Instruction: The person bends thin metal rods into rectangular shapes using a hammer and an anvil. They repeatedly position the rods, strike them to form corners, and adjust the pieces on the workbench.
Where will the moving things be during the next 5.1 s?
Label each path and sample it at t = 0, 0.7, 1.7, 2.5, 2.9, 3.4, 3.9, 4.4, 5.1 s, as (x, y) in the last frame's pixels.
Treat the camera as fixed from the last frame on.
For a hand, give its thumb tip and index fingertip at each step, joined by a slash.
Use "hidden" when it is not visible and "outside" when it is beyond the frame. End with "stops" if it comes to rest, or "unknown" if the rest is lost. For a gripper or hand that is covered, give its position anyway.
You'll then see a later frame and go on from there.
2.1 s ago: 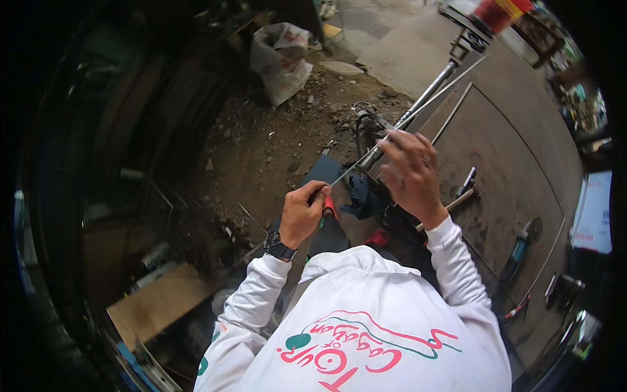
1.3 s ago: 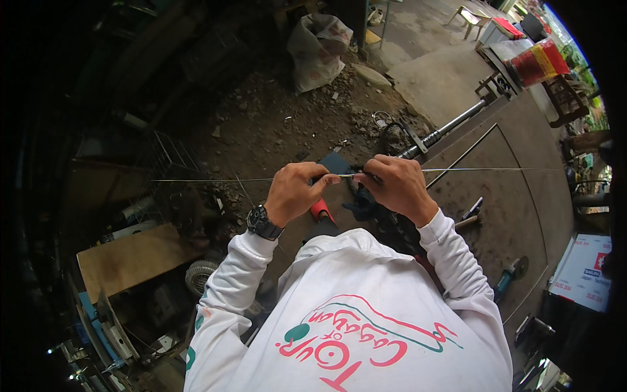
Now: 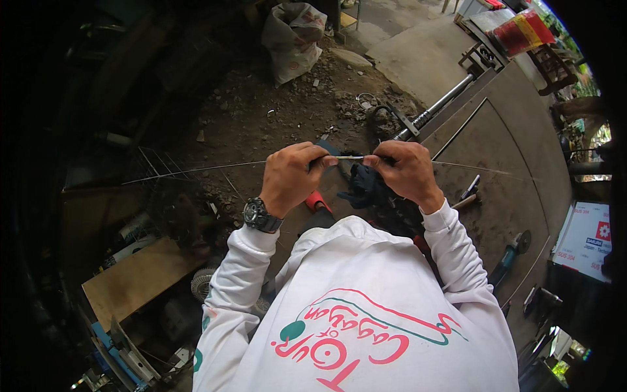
long thin metal rod: (348, 158) (349, 150) (348, 175) (352, 168) (352, 162) (339, 144) (189, 181) (207, 223) (227, 237)
wooden-handled hammer: (460, 204) (460, 204) (460, 204) (460, 204) (460, 204) (460, 204) (476, 198) (326, 93) (207, 156)
left hand: (329, 160)/(328, 156) (295, 158)/(292, 151) (277, 183)/(278, 181) (263, 184)/(260, 179) (265, 178)/(259, 176) (260, 217)/(261, 215) (228, 239)/(234, 238) (247, 278)/(255, 280) (248, 281)/(251, 283)
right hand: (365, 162)/(379, 160) (405, 155)/(405, 147) (405, 178)/(403, 172) (420, 169)/(420, 160) (417, 164)/(422, 160) (451, 175)/(462, 172) (462, 188)/(472, 198) (357, 101)/(366, 106) (235, 141)/(239, 137)

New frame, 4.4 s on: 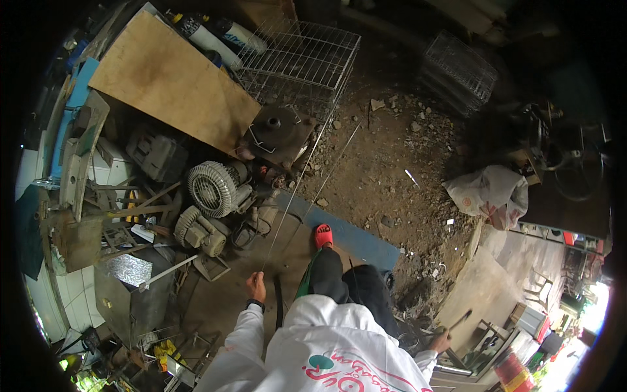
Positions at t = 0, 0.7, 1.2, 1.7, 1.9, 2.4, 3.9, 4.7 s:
long thin metal rod: (297, 186) (278, 188) (273, 174) (278, 177) (282, 184) (286, 191) (285, 158) (286, 163)
wooden-handled hammer: (456, 324) (374, 171) (359, 164) (337, 166) (338, 165) (343, 163) (295, 133) (289, 124)
left hand: (259, 272)/(260, 278) (246, 248)/(245, 253) (241, 259)/(241, 264) (240, 243)/(239, 249) (240, 254)/(240, 259) (251, 279)/(250, 287) (283, 165)/(282, 167) (284, 177)/(284, 180)
right hand: (447, 328)/(443, 332) (405, 211)/(409, 212) (392, 205)/(398, 207) (376, 210)/(382, 209) (376, 208)/(382, 208) (380, 205)/(387, 206) (338, 160)/(342, 162) (319, 140)/(323, 144)

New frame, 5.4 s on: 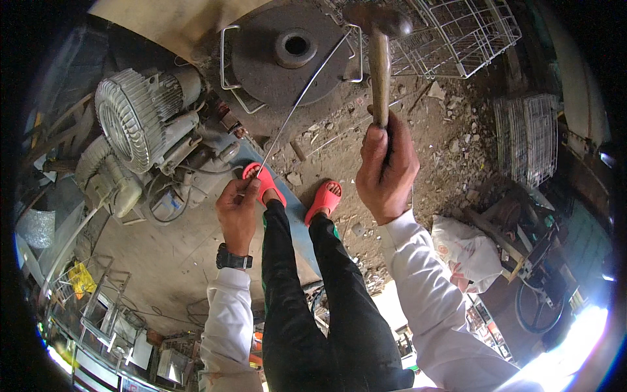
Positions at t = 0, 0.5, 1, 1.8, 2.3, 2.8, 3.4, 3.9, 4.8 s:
wooden-handled hammer: (380, 98) (348, 103) (357, 105) (360, 112) (362, 106) (364, 106) (366, 99) (376, 91) (364, 101)
right hand: (363, 129)/(368, 117) (356, 128)/(360, 123) (357, 131)/(360, 126) (356, 140)/(361, 131) (358, 135)/(362, 128) (364, 136)/(369, 125) (359, 122)/(367, 118) (373, 117)/(379, 117) (359, 125)/(367, 125)

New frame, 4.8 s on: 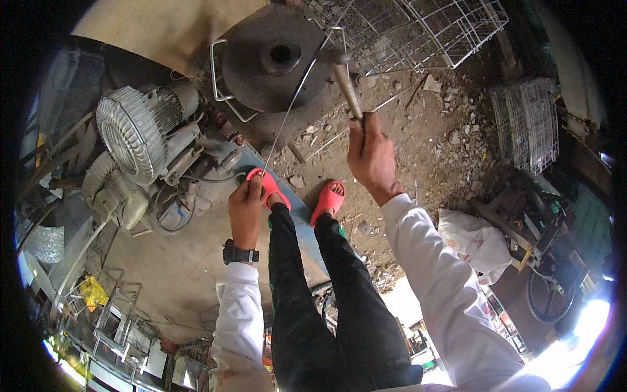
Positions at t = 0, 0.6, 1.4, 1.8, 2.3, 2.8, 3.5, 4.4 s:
long thin metal rod: (272, 147) (274, 140) (220, 306) outside outside outside outside (481, 365)
wooden-handled hammer: (352, 101) (345, 107) (422, 246) (388, 224) (240, 375) outside outside outside
left hand: (256, 177)/(261, 193) (253, 177)/(263, 189) (214, 363)/(213, 363) outside outside outside outside (538, 351)/(541, 352)
right hand: (348, 124)/(357, 123) (351, 135)/(358, 134) (424, 254)/(426, 253) (397, 225)/(403, 215) (247, 359)/(241, 351) outside (313, 386)/(312, 387) outside

